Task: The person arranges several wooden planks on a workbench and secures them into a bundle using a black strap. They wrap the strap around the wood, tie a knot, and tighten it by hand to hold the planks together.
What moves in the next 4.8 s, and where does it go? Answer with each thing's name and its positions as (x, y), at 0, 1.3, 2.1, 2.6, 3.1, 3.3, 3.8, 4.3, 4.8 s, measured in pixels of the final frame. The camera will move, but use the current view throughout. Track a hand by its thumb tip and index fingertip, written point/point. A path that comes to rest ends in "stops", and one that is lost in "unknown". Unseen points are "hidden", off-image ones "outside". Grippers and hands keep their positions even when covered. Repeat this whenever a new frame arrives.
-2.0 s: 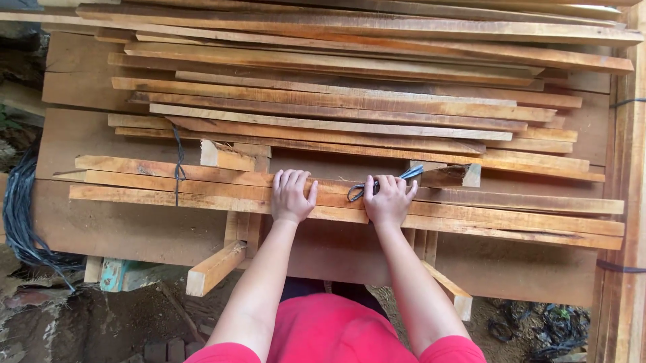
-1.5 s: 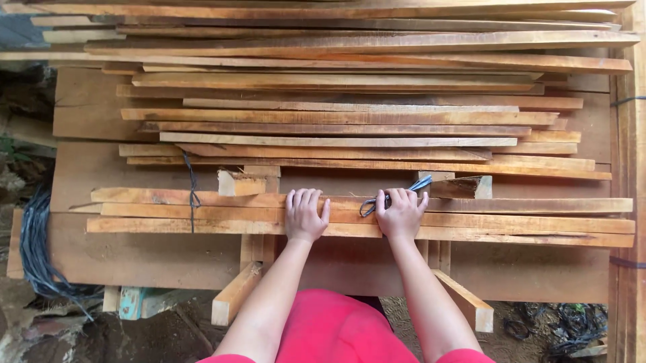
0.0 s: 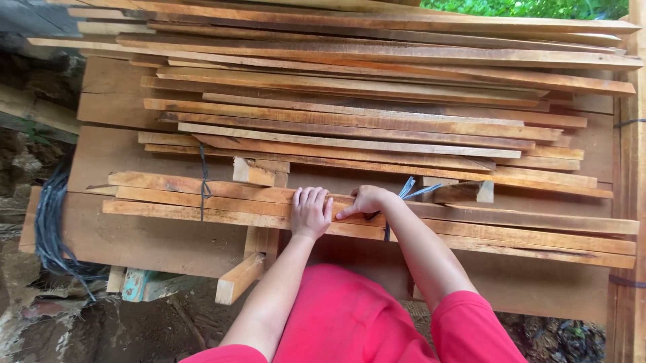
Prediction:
bundle of wooden planks tied with black straps: (348, 215) (344, 248) (341, 249) (344, 250) (344, 251) (343, 251) (342, 245) stops
left hand: (332, 200)/(327, 191) (315, 257)/(319, 229) (317, 270)/(314, 234) (318, 266)/(323, 233) (312, 253)/(314, 258) (310, 236)/(316, 246) (307, 227)/(314, 238) stops
right hand: (337, 228)/(353, 208) (347, 268)/(354, 236) (338, 274)/(351, 237) (340, 274)/(353, 238) (343, 270)/(353, 238) (340, 270)/(346, 233) (341, 269)/(349, 233) (353, 263)/(353, 236) (350, 266)/(353, 236)

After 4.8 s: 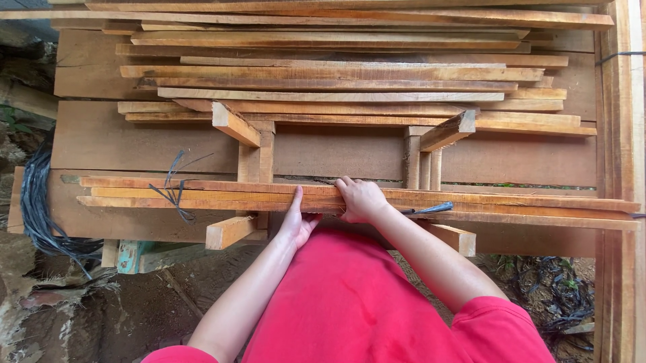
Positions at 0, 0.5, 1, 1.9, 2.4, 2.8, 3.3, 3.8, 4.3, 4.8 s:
bundle of wooden planks tied with black straps: (333, 198) (333, 198) (333, 198) (331, 199) (338, 183) (343, 168) stops
left hand: (298, 181)/(307, 194) (299, 181)/(307, 194) (299, 181)/(307, 194) (297, 180)/(307, 197) (298, 185)/(299, 195) (305, 163)/(303, 181) (304, 152)/(300, 176) (304, 150)/(300, 168) (280, 156)/(286, 179) (284, 161)/(286, 180)
right hand: (344, 218)/(346, 188) (343, 218)/(345, 189) (342, 218)/(343, 189) (335, 218)/(337, 183) (338, 200)/(342, 167) (338, 178)/(342, 152) (338, 164)/(345, 149) (353, 191)/(342, 142) (342, 191)/(353, 142) (344, 194)/(355, 146)

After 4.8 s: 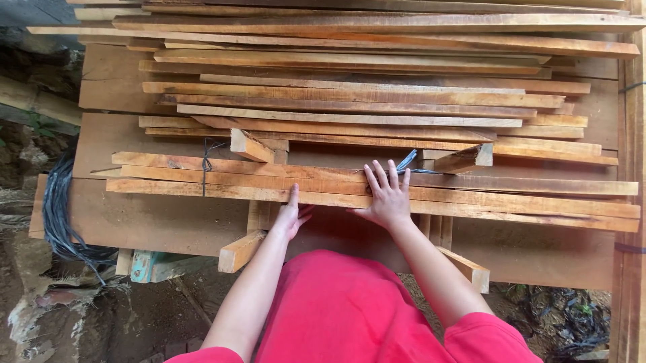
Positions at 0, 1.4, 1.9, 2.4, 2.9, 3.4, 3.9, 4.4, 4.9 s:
left hand: (296, 181)/(297, 197) (295, 182)/(295, 198) (296, 183)/(292, 200) (295, 183)/(291, 202) (293, 178)/(295, 194) (286, 182)/(295, 188) (260, 187)/(278, 188) (261, 187)/(275, 189) (259, 195)/(274, 196)
right hand: (354, 214)/(366, 168) (351, 213)/(353, 166) (351, 213)/(352, 167) (364, 197)/(372, 164) (369, 189)/(387, 179) (368, 187)/(383, 176) (374, 187)/(389, 182) (374, 187)/(389, 181) (377, 193)/(391, 188)

